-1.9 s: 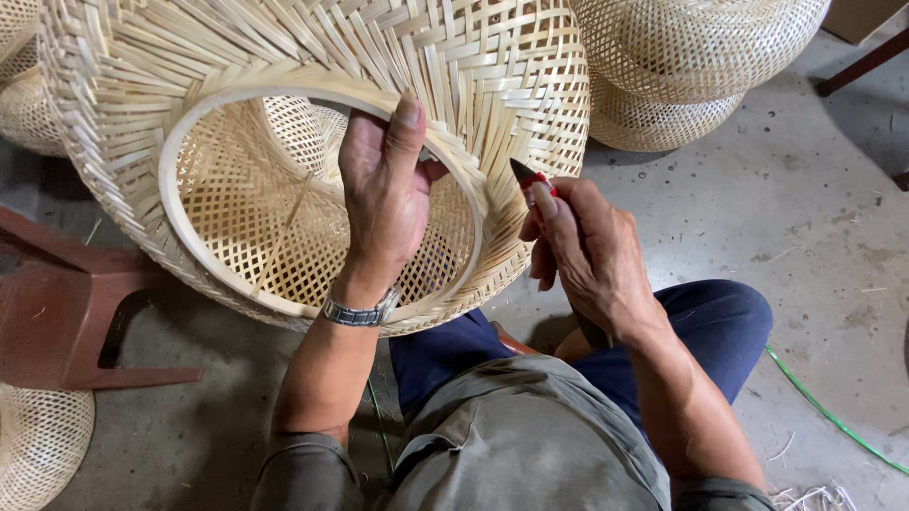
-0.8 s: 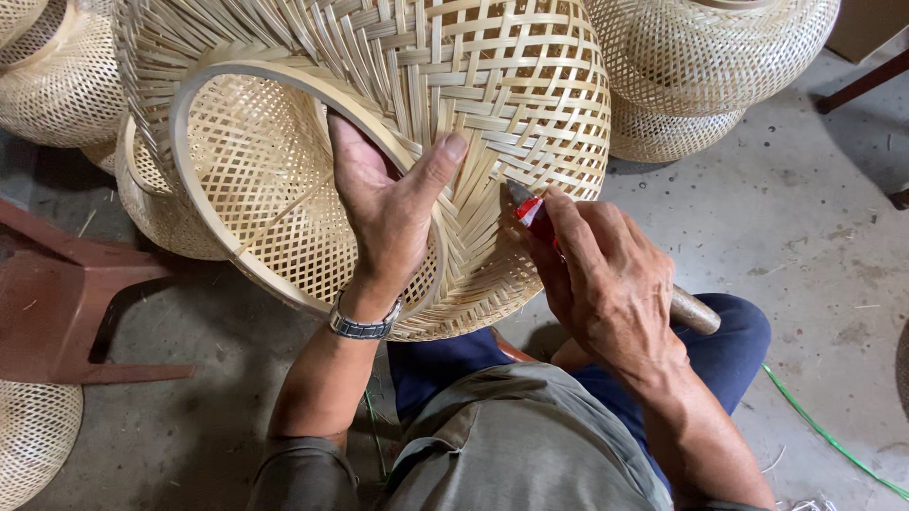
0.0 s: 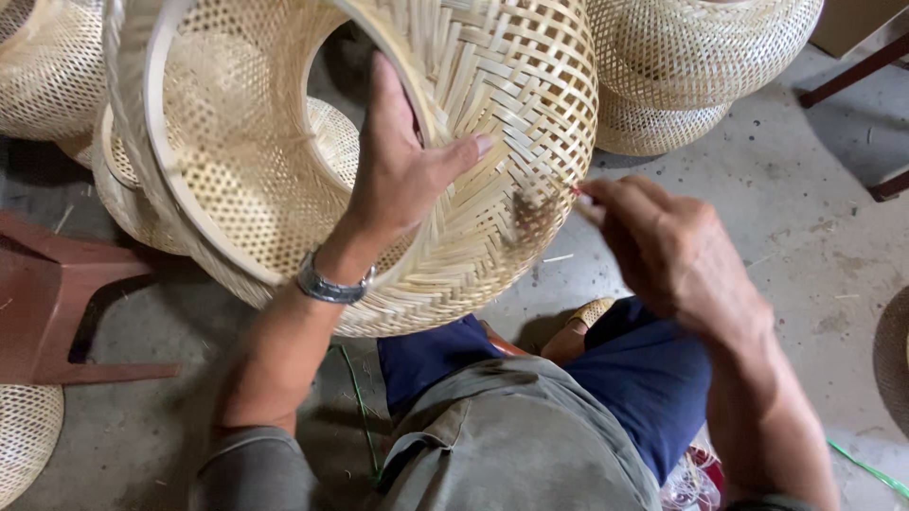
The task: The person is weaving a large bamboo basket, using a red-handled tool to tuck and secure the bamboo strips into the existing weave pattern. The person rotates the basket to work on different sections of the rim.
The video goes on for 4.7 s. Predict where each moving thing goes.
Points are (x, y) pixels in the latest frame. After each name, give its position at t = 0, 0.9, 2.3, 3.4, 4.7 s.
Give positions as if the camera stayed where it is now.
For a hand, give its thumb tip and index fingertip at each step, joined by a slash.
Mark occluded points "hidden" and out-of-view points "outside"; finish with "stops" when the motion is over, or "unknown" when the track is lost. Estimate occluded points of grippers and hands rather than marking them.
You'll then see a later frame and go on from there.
large woven bamboo basket: (348, 135) (428, 166) (410, 170) (408, 162) (415, 168)
long knife with red-wrapped handle: (625, 234) (643, 230) (676, 231) (696, 196) (656, 172)
left hand: (492, 137)/(416, 35) (523, 216)/(517, 132) (522, 230)/(518, 168) (516, 224)/(510, 163) (528, 249)/(513, 176)
right hand: (587, 214)/(580, 186) (593, 231)/(641, 153) (563, 244)/(563, 223) (557, 229)/(542, 211) (558, 229)/(557, 228)

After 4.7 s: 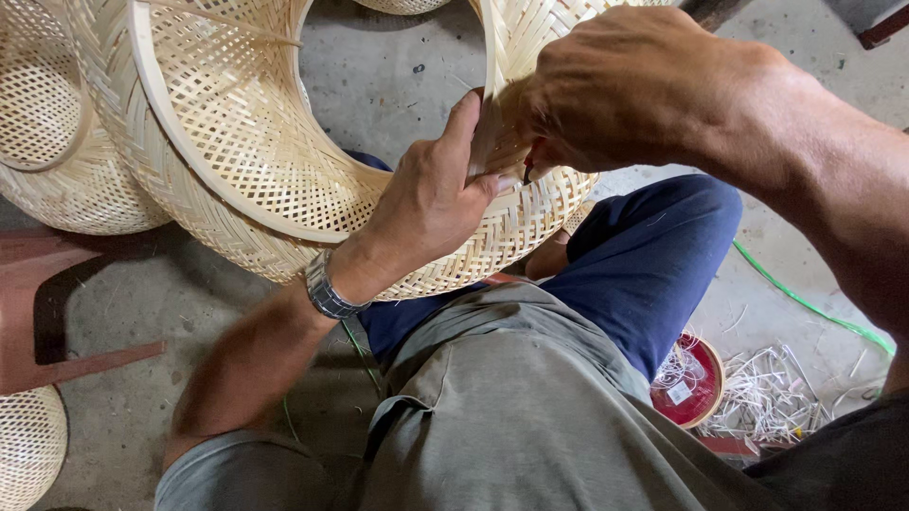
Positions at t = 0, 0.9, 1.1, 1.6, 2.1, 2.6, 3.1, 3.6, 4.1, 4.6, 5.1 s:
large woven bamboo basket: (355, 97) (367, 91) (372, 92) (377, 93) (380, 93) (380, 94) (386, 91) (381, 101) (387, 104) (384, 100) (358, 90)
long knife with red-wrapped handle: (653, 57) (693, 89) (688, 81) (685, 89) (680, 94) (683, 104) (632, 90) (624, 195) (624, 196) (625, 196) (630, 203)
left hand: (507, 178)/(477, 90) (499, 174)/(492, 109) (500, 180)/(496, 114) (490, 174)/(498, 107) (482, 174)/(498, 110) (491, 171)/(498, 106) (492, 179)/(486, 102) (489, 200)/(458, 78) (480, 171)/(477, 91) (469, 172)/(478, 114) (451, 150)/(440, 79)
right hand: (539, 149)/(537, 149) (536, 181)/(514, 160) (533, 194)/(501, 167) (537, 192)/(504, 166) (537, 199)/(502, 171) (538, 199)/(508, 173) (602, 123)/(604, 78) (564, 202)/(606, 155) (562, 203)/(604, 161) (561, 203)/(604, 160) (594, 192)/(603, 174)

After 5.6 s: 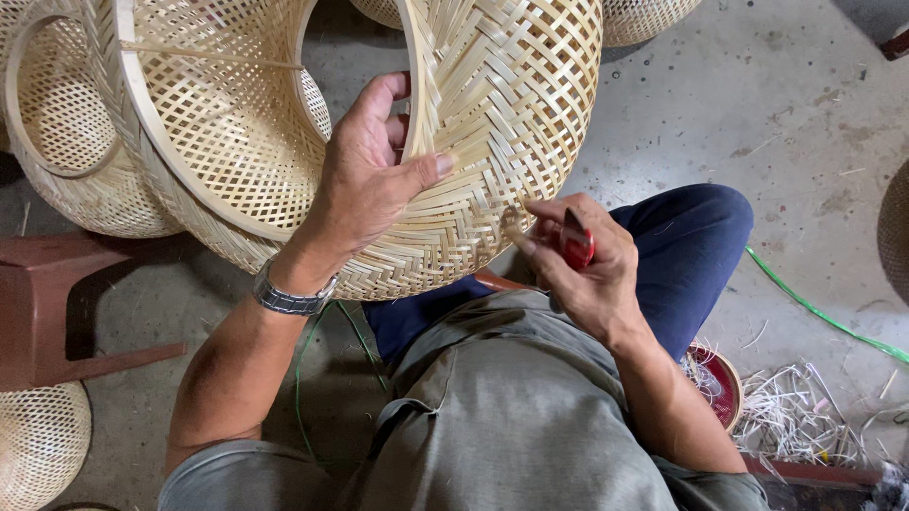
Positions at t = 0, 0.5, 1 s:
long knife with red-wrapped handle: (577, 247) (568, 237) (557, 241)
right hand: (523, 244)/(528, 206) (516, 230)/(524, 193) (506, 236)/(521, 182)

